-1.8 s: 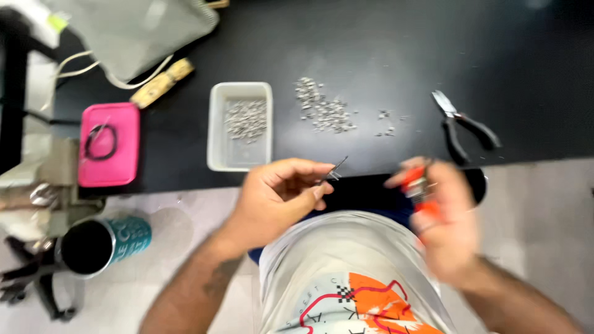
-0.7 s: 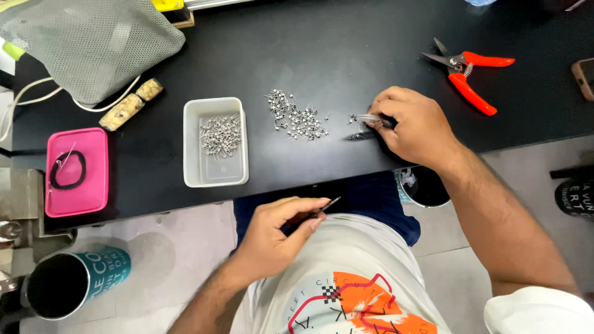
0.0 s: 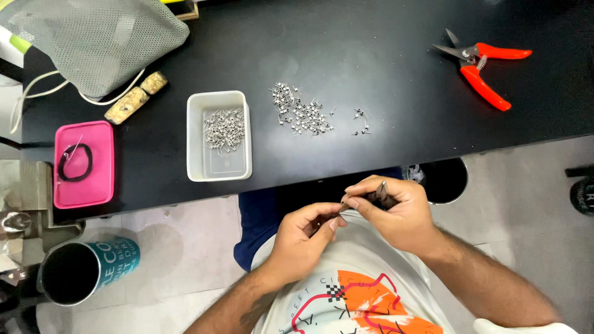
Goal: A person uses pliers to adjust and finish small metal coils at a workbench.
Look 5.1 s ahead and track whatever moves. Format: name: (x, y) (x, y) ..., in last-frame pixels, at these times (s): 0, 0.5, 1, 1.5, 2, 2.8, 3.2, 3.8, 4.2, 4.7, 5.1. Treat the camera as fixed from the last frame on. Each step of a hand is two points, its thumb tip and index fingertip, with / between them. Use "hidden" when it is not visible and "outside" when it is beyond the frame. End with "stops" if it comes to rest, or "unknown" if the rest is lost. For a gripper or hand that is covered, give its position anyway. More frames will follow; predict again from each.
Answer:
black-handled needle-nose pliers: (381, 197) (353, 219) (344, 211) (343, 212) (342, 211) (334, 233) (340, 212) (348, 213) (370, 202) (342, 207) (338, 208)
thin black-handled mandrel tool: (327, 216) (312, 225) (312, 222) (311, 221) (311, 221) (300, 241) (313, 231) (315, 231) (319, 233) (309, 220) (310, 221)
small metal coil: (344, 203) (315, 207) (315, 206) (315, 206) (315, 206) (310, 229) (320, 214) (330, 218) (337, 220) (313, 204) (315, 206)
left hand: (340, 224)/(346, 209) (316, 230)/(316, 210) (315, 228)/(318, 208) (313, 227)/(316, 206) (313, 228)/(316, 207) (305, 223)/(293, 259) (311, 222)/(319, 223) (325, 236)/(335, 223) (327, 238)/(337, 222) (310, 229)/(311, 206) (313, 228)/(313, 208)
right hand: (351, 201)/(351, 195) (355, 228)/(347, 229) (342, 214)/(336, 212) (340, 213)/(337, 214) (338, 212)/(336, 214) (331, 238)/(339, 236) (340, 218)/(339, 218) (331, 213)/(328, 217) (344, 211)/(345, 213) (342, 210)/(337, 208) (336, 211)/(337, 209)

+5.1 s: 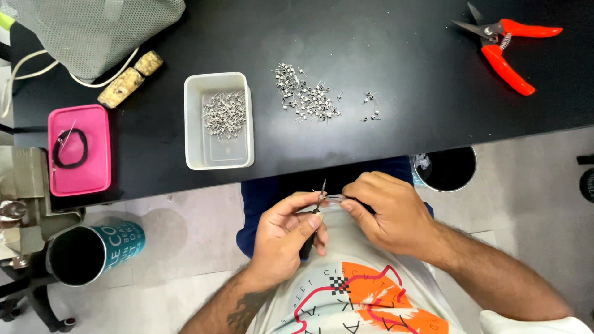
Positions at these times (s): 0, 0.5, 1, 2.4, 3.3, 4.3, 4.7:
black-handled needle-nose pliers: (347, 199) (340, 206) (356, 220) (365, 239) (369, 246) (365, 242) (359, 246)
thin black-handled mandrel tool: (316, 211) (309, 205) (329, 232) (342, 264) (338, 265) stops
small metal coil: (322, 196) (313, 202) (332, 231) hidden (341, 263) stops
left hand: (319, 218)/(320, 197) (304, 192)/(311, 223) (329, 237)/(325, 227) (342, 270)/(338, 264) (334, 261)/(333, 259) stops
right hand: (345, 202)/(345, 199) (337, 209)/(340, 213) (356, 226)/(360, 211) (369, 245)/(366, 226) (370, 255)/(369, 234) (363, 253)/(366, 232) (357, 256)/(360, 237)

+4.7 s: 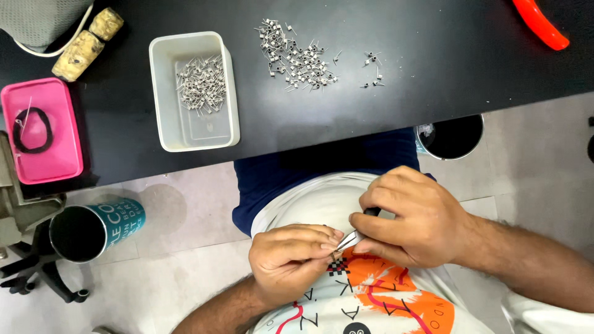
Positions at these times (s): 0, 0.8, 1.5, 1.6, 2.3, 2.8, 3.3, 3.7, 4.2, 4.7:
black-handled needle-nose pliers: (358, 236) (364, 235) (361, 233) (361, 236) (386, 200) (360, 171) (355, 181) (350, 174) (365, 183) (425, 133)
thin black-handled mandrel tool: (334, 254) (336, 256) (336, 257) (336, 257) (346, 199) (318, 175) (320, 189) (319, 175) (320, 176) (324, 185)
small metal coil: (335, 251) (338, 253) (338, 253) (338, 253) (357, 193) (324, 160) (333, 174) (325, 163) (328, 165) (333, 177)
left hand: (333, 253)/(331, 251) (335, 258)/(333, 251) (334, 257)/(333, 250) (335, 256)/(332, 253) (352, 213)/(348, 203) (323, 188)/(325, 159) (325, 196)/(333, 174) (323, 187)/(324, 164) (323, 188)/(326, 164) (315, 202)/(331, 181)
right hand: (356, 248)/(359, 225) (360, 249)/(368, 220) (360, 247)/(366, 220) (358, 248)/(364, 222) (360, 205)/(361, 195) (359, 171)/(358, 159) (356, 186)/(366, 164) (350, 177)/(356, 153) (350, 185)/(355, 165) (417, 140)/(419, 113)

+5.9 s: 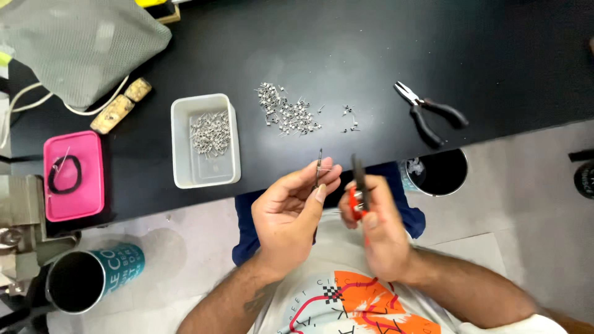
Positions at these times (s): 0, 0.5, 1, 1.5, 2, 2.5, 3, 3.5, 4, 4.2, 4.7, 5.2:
red-handled snips: (360, 199) (341, 198) (349, 198) (461, 50) stops
black-handled needle-nose pliers: (420, 106) (420, 106) (420, 106) (420, 106) (380, 130) (387, 123) (389, 189) (359, 195) (339, 218) (332, 212) (333, 219) (326, 243)
thin black-handled mandrel tool: (316, 178) (328, 173) (329, 173) (178, 153) (174, 133) (169, 163) (323, 212) (312, 229) (302, 220) (303, 219) (301, 221) (307, 257)
small metal coil: (319, 166) (330, 163) (336, 161) (261, 141) (189, 123) hidden hidden hidden hidden hidden hidden hidden
small metal coil: (353, 130) (353, 130) (353, 130) (353, 130) (353, 130) (360, 126) (340, 202) (328, 214) (303, 208) (305, 207) (307, 214) (309, 254)
left hand: (323, 191)/(318, 167) (334, 186)/(329, 163) (330, 188)/(330, 166) (171, 162)/(190, 118) (175, 147)/(182, 123) (187, 160)/(186, 141) (321, 217)/(332, 206) (322, 227)/(326, 212) (304, 228)/(305, 208) (306, 227)/(308, 205) (302, 219)/(300, 227) (305, 246)/(291, 278)
right hand: (376, 215)/(353, 189) (348, 215)/(328, 187) (365, 214)/(344, 182) (452, 69)/(481, 44) (381, 136)/(383, 127) (369, 123)/(369, 128) (348, 204)/(363, 196) (328, 218)/(334, 193) (334, 223)/(332, 220) (332, 211)/(328, 214) (330, 222)/(340, 224) (327, 252)/(327, 242)

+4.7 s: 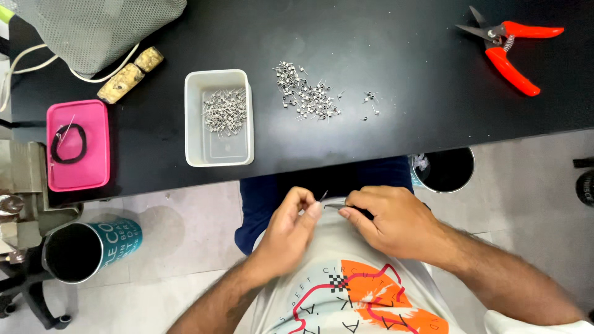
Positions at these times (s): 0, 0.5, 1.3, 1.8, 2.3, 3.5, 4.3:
black-handled needle-nose pliers: (349, 208) (347, 233) (363, 200) (370, 198) (351, 197) (358, 217) (356, 241)
thin black-handled mandrel tool: (313, 208) (321, 245) (325, 218) (323, 223) (317, 208) (329, 229) (328, 262)
small metal coil: (320, 201) (324, 243) (336, 223) (342, 212) (322, 195) (331, 226) (331, 258)
left hand: (315, 206)/(312, 214) (321, 234)/(303, 266) (333, 226)/(341, 206) (334, 230)/(343, 216) (318, 219)/(322, 195) (330, 236)/(329, 222) (330, 263)/(322, 257)
right hand: (344, 211)/(353, 214) (345, 242)/(342, 231) (339, 203)/(336, 201) (344, 211)/(345, 212) (351, 199)/(346, 194) (355, 224)/(360, 212) (358, 250)/(360, 232)

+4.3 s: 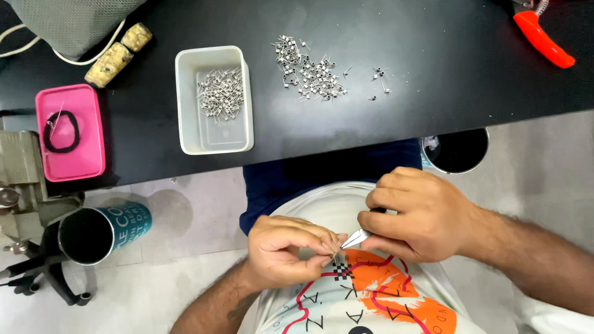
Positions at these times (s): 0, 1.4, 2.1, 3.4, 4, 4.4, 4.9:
black-handled needle-nose pliers: (363, 235) (373, 235) (374, 238) (369, 245) (373, 242) (375, 214) (381, 187)
thin black-handled mandrel tool: (333, 255) (340, 251) (344, 257) (343, 263) (345, 260) (335, 244) (332, 192)
small metal coil: (336, 251) (344, 249) (347, 255) (344, 260) (347, 257) (341, 242) (342, 180)
left hand: (335, 257)/(327, 250) (344, 256)/(338, 254) (341, 257)/(342, 252) (345, 262)/(338, 260) (344, 258)/(342, 256) (339, 241)/(336, 238) (339, 209)/(343, 183)
right hand: (365, 245)/(368, 224) (374, 245)/(374, 223) (373, 252)/(373, 227) (361, 256)/(374, 227) (365, 254)/(376, 226) (365, 228)/(373, 205) (378, 196)/(374, 177)

